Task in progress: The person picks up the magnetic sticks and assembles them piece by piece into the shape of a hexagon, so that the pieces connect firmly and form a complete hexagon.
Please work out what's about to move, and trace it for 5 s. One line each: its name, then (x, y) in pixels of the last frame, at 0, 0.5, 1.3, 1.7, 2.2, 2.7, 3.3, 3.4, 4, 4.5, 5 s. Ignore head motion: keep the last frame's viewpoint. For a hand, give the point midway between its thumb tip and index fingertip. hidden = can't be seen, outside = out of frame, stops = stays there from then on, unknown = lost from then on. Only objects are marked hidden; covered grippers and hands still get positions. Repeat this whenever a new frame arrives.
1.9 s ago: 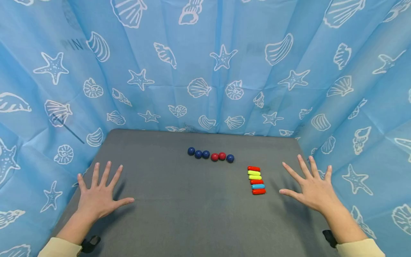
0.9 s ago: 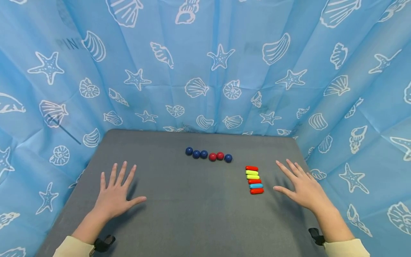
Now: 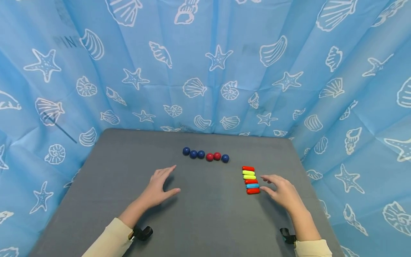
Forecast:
dark blue magnetic ball: (225, 158) (225, 158) (225, 158) (227, 159) (226, 164) (221, 167) (194, 186) (191, 189) (188, 191) (190, 188) (193, 188)
red magnetic stick: (253, 191) (253, 191) (253, 191) (253, 191) (253, 191) (253, 191) (254, 192) (254, 192) (249, 191) (219, 187) (204, 188)
left hand: (182, 178) (208, 169) (231, 165) (235, 161) (233, 163) (228, 167) (201, 186) (198, 189) (195, 192) (197, 188) (200, 188)
right hand: (265, 184) (260, 189) (258, 192) (257, 193) (257, 193) (257, 193) (258, 195) (259, 195) (252, 192) (223, 189) (208, 188)

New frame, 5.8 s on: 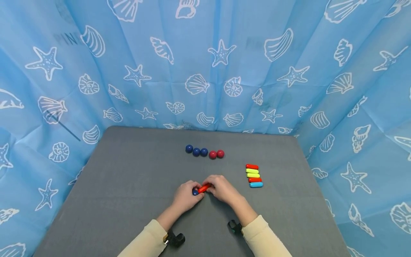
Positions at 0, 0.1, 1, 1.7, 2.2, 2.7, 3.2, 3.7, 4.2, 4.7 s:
dark blue magnetic ball: (195, 191) (195, 192) (193, 193) (193, 194) (192, 194) (192, 194) (192, 194) (192, 193) (193, 195) (197, 207)
red magnetic ball: (220, 153) (220, 153) (220, 153) (220, 154) (222, 155) (221, 159) (218, 167) (212, 177) (208, 182) (207, 184)
right hand: (209, 187) (209, 187) (224, 159) (223, 153) (223, 154) (224, 159) (220, 167) (216, 177) (212, 183) (210, 184)

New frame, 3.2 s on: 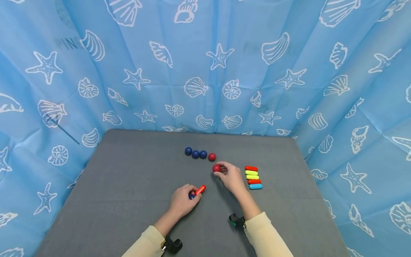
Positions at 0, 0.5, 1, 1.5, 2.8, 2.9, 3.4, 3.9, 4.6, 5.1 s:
dark blue magnetic ball: (191, 196) (192, 195) (193, 197) (196, 209) (194, 209) (194, 209) (194, 208) (194, 209) (193, 212) (195, 213)
red magnetic stick: (200, 191) (200, 190) (202, 191) (202, 193) (200, 197) (200, 197) (200, 197) (200, 197) (198, 202) (198, 204)
red magnetic ball: (217, 168) (212, 179) (207, 184) (206, 186) (204, 187) (204, 187) (204, 187) (204, 187) (202, 189) (201, 190)
light blue magnetic stick: (256, 186) (256, 186) (256, 186) (256, 186) (256, 186) (256, 186) (256, 186) (256, 188) (257, 190) (231, 187)
right hand: (219, 169) (215, 179) (211, 185) (209, 186) (238, 186) (241, 186) (253, 188) (259, 190) (258, 191) (232, 187)

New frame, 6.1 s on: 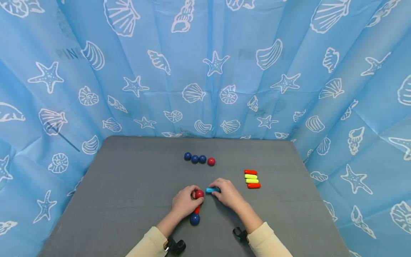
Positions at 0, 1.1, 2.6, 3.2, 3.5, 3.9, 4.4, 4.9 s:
light blue magnetic stick: (212, 190) (206, 192) stops
red magnetic ball: (211, 161) (211, 161) (211, 162) (211, 163) (212, 165) (213, 171) (213, 180) (213, 187)
right hand: (215, 190) (211, 191) (214, 160) (214, 163) (215, 165) (216, 170) (217, 180) (217, 187)

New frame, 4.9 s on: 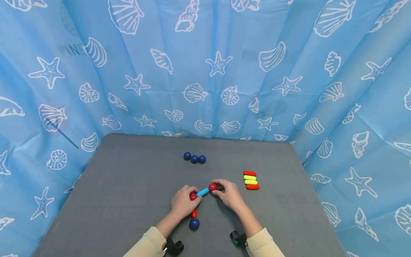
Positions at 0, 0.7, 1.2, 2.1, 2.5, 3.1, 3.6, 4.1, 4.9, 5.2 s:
dark blue magnetic ball: (194, 224) (199, 230) (200, 229) (201, 230) (201, 232) (201, 234) stops
red magnetic stick: (194, 213) (195, 217) (195, 217) (196, 218) (195, 219) (194, 221) stops
red magnetic ball: (193, 196) hidden hidden hidden hidden hidden hidden hidden (187, 214) (186, 216)
light blue magnetic stick: (203, 192) (199, 194) (199, 194) (199, 194) (198, 195) (197, 195) (196, 195) stops
red magnetic ball: (213, 187) (206, 188) (206, 188) (205, 188) (203, 188) (201, 190) (199, 189) (198, 189) stops
red magnetic stick: (253, 187) (253, 187) (253, 187) (253, 187) (253, 187) (251, 191) (230, 188) (218, 188) (209, 191) (207, 191)
right hand: (216, 187) (211, 188) (219, 185) (249, 184) (257, 186) (255, 193) (234, 191) (220, 189) (212, 192) (211, 193)

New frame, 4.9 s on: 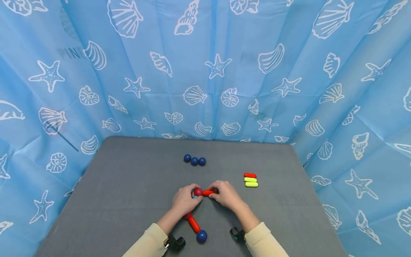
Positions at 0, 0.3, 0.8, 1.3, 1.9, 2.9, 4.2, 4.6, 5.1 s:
dark blue magnetic ball: (202, 237) (201, 239) (204, 238) (205, 238) (205, 238) (206, 238) (206, 237) (206, 238) (211, 241)
red magnetic stick: (194, 225) (193, 226) (195, 228) (195, 229) (195, 229) (196, 230) (196, 229) (196, 230) (199, 235)
red magnetic ball: (187, 216) (186, 218) (186, 220) (186, 221) (186, 221) (185, 223) (185, 222) (185, 223) (187, 229)
light blue magnetic stick: (195, 198) (194, 199) hidden hidden hidden (187, 214) stops
red magnetic ball: (198, 192) (197, 194) (194, 194) (193, 194) stops
red magnetic stick: (209, 193) (207, 194) (203, 192) (202, 192) (200, 191) (199, 192) (199, 191) (200, 192) (198, 194)
dark blue magnetic ball: (202, 161) (202, 161) (202, 161) (202, 161) (202, 161) (207, 168) (210, 185) (208, 187) (205, 188)
right hand: (213, 194) (211, 195) (209, 190) (213, 174) (209, 161) (210, 166) (213, 185) (211, 187) (209, 187)

